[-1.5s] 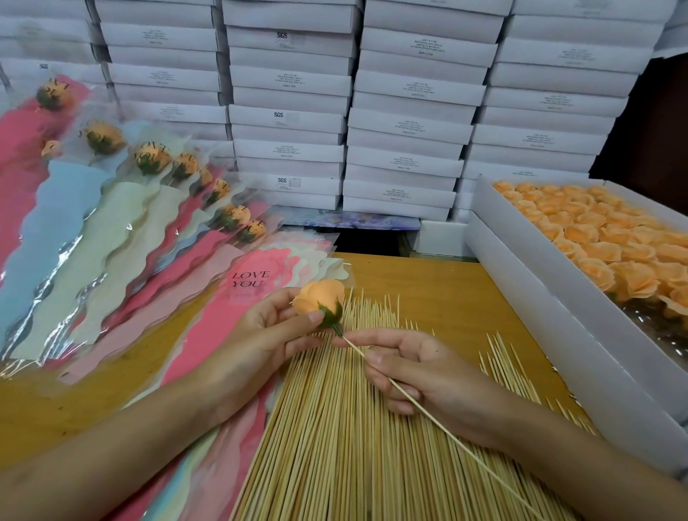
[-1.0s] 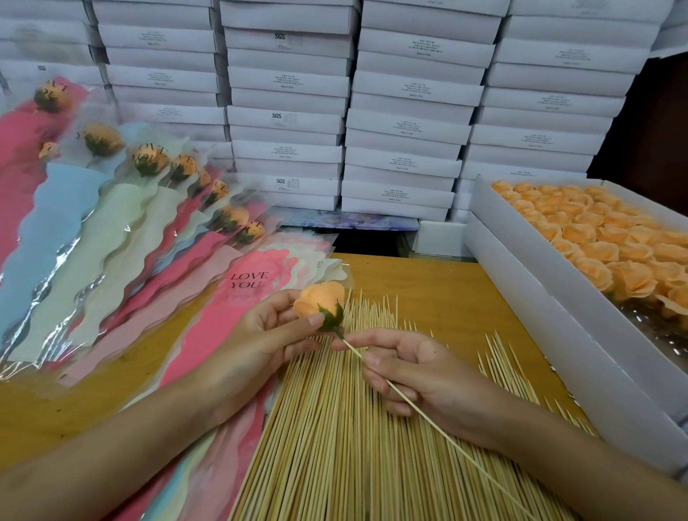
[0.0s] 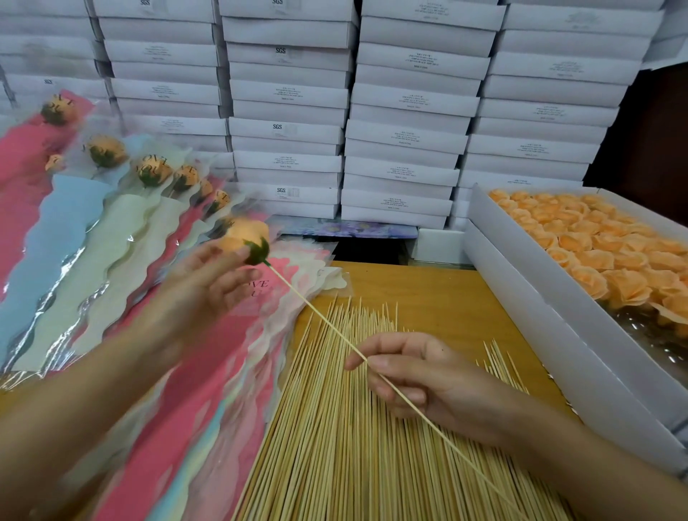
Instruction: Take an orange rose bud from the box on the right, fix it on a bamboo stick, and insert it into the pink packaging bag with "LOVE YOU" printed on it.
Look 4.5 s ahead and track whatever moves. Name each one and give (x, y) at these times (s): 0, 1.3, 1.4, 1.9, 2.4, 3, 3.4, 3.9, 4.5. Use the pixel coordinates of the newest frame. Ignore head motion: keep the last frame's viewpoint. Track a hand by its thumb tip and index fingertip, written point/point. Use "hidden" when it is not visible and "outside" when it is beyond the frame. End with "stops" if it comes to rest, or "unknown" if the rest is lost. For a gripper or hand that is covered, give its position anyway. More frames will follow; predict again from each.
orange rose bud: (246, 238) (355, 199) (356, 200) (357, 202) (397, 194) (406, 198) (433, 201) (465, 181) (657, 183)
bamboo stick: (389, 384) (412, 329) (413, 329) (414, 332) (427, 314) (432, 318) (438, 317) (435, 308) (487, 267)
dark pink LOVE YOU bag: (191, 381) (195, 375) (190, 378) (174, 378) (250, 402) (268, 430) (298, 438) (291, 449) (288, 462)
left hand: (246, 252)/(246, 244) (232, 293)/(237, 287) (227, 291)/(231, 287) (224, 277)/(237, 275) (297, 324)/(320, 283) (295, 351)/(328, 307) (333, 347)/(352, 318) (333, 339)/(341, 317) (328, 342)/(328, 329)
right hand: (363, 361)/(341, 364) (403, 316)/(384, 314) (405, 317)/(385, 314) (405, 317)/(385, 313) (421, 304)/(405, 299) (424, 302)/(409, 298) (432, 298)/(420, 286) (432, 292)/(428, 271) (463, 272)/(461, 265)

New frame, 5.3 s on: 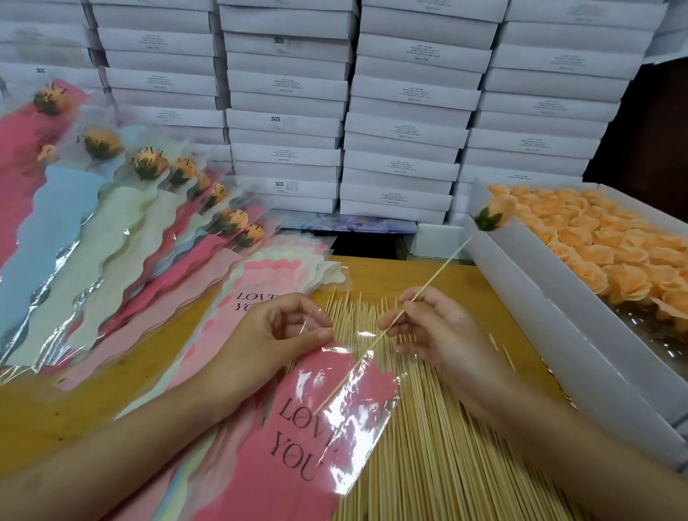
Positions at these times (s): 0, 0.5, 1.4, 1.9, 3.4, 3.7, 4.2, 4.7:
orange rose bud: (496, 214) (466, 206) (514, 223) (447, 242) (412, 290) (402, 296) (383, 313) (365, 334)
bamboo stick: (396, 320) (376, 335) (395, 327) (345, 365) (328, 392) (324, 397) (312, 405) (299, 419)
dark pink LOVE YOU bag: (290, 451) (297, 442) (300, 439) (299, 439) (294, 439) (294, 438) (289, 439) (288, 440)
left hand: (332, 334)/(329, 330) (337, 329)/(339, 323) (350, 387)/(348, 377) (346, 385)/(349, 373) (345, 379)/(360, 373) (346, 377)/(360, 374) (346, 370)/(352, 364) (346, 370)/(359, 350)
right hand: (403, 303)/(392, 303) (381, 317)/(373, 310) (457, 260)/(483, 227) (424, 285)/(413, 253) (419, 294)/(416, 278) (411, 299)/(407, 286) (403, 309)/(391, 299) (375, 331)/(379, 318)

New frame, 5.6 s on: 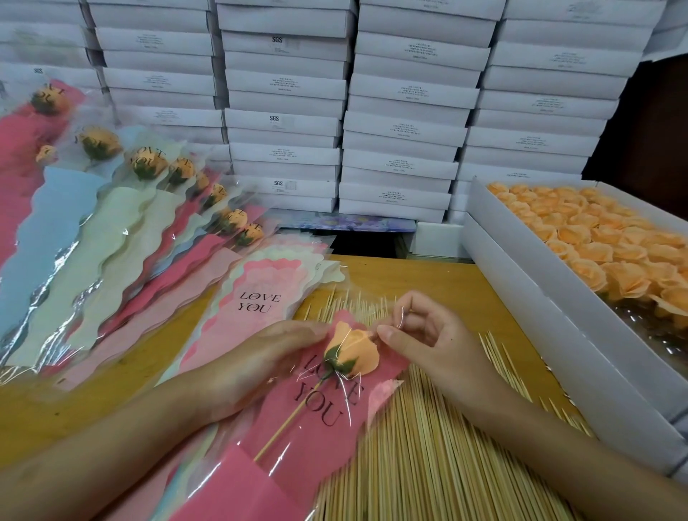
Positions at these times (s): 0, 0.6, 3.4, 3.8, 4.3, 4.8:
orange rose bud: (351, 351) (336, 378) hidden hidden hidden hidden
bamboo stick: (285, 425) (275, 435) hidden hidden hidden hidden
left hand: (334, 330)/(357, 331) (335, 328)/(338, 349) unknown
right hand: (378, 327)/(393, 332) (381, 324)/(390, 339) (467, 282)/(454, 279) (462, 287)/(446, 284) (454, 290)/(435, 289) (442, 300)/(427, 299)

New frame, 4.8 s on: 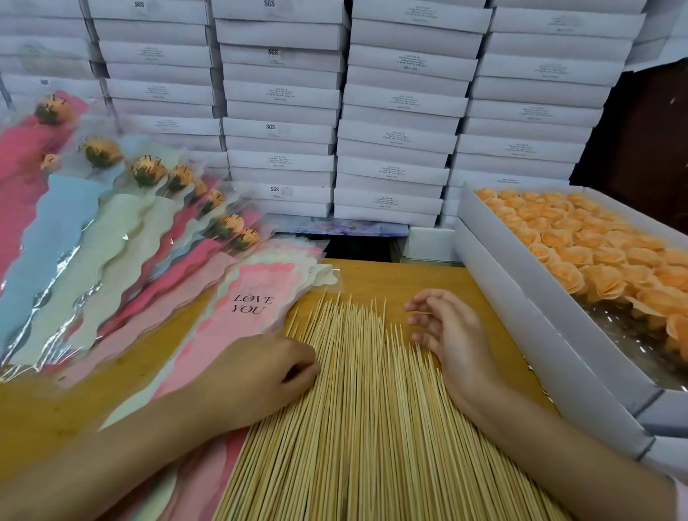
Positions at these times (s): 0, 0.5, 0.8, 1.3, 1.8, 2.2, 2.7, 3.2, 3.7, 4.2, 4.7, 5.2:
orange rose bud: hidden hidden hidden hidden hidden hidden hidden hidden hidden hidden (371, 324) (357, 340)
right hand: (428, 301)/(412, 300) (366, 311)/(356, 313) unknown

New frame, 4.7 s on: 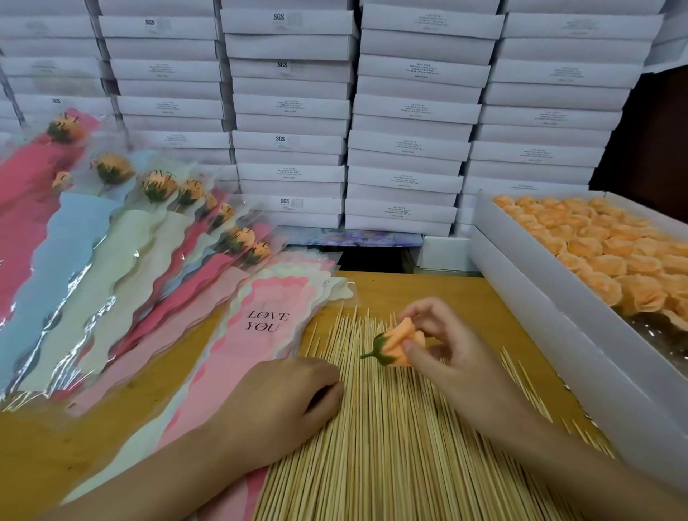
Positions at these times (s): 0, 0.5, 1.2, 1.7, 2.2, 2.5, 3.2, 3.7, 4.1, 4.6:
orange rose bud: (397, 344) (382, 361) (329, 323) (329, 321) (331, 322) (331, 322) (327, 321) (322, 322) (322, 323) (327, 326)
bamboo stick: hidden hidden hidden hidden (408, 355) (438, 364) (421, 409) (446, 437) (443, 440) (441, 440)
left hand: (344, 380)/(318, 399) (369, 384)/(375, 333) (331, 342)/(334, 304) (330, 331)/(338, 317) (330, 331)/(340, 317) (331, 333)/(341, 318) (335, 333)/(341, 313) (326, 333)/(331, 315) (326, 333)/(329, 313) (332, 335)/(336, 315)
right hand: (398, 340)/(395, 324) (383, 364)/(379, 339) (380, 372)/(386, 346) (401, 373)/(387, 350) (396, 346)/(408, 294) (424, 312)/(405, 302) (397, 364)/(389, 288) (373, 379)/(343, 352) (372, 384)/(339, 356) (374, 383)/(343, 359)

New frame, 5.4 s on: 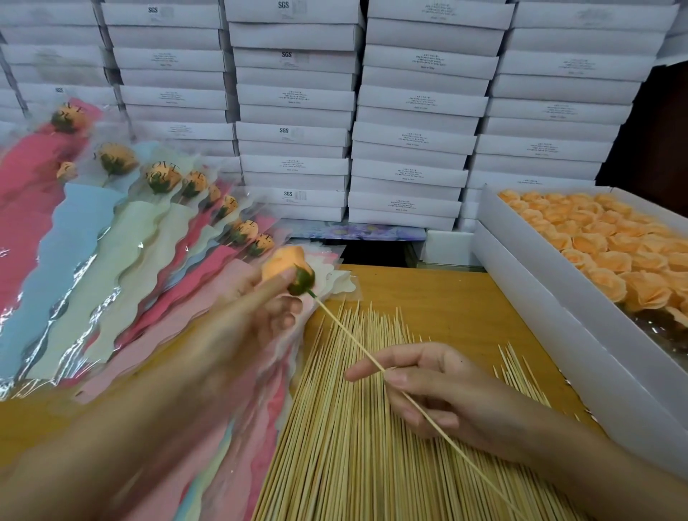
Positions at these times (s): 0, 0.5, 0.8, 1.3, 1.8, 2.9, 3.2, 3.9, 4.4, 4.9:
orange rose bud: (288, 270) (241, 225) (335, 181) (421, 184) (421, 186) (442, 189) (436, 193) (548, 118) (657, 177) (555, 208)
bamboo stick: (414, 404) (383, 373) (411, 332) (428, 318) (428, 319) (452, 310) (448, 311) (471, 266) (485, 273) (437, 302)
light pink LOVE YOU bag: (177, 457) (177, 457) (177, 457) (204, 391) (198, 391) (326, 421) (331, 439) (300, 458) (304, 470) (307, 470)
left hand: (299, 273)/(300, 268) (225, 228)/(245, 233) (242, 287)/(239, 283) (254, 311)/(236, 292) (240, 294)/(244, 287) (337, 360)/(357, 304) (352, 365)/(360, 349) (335, 341)/(345, 320) (338, 342)/(336, 335) (340, 337)/(339, 343)
right hand: (380, 375)/(346, 376) (380, 373)/(364, 380) (407, 331)/(385, 330) (428, 321)/(408, 313) (427, 322)/(408, 314) (446, 305)/(431, 299) (444, 307)/(428, 301) (455, 284)/(452, 273) (458, 285)/(447, 283) (434, 294)/(421, 300)

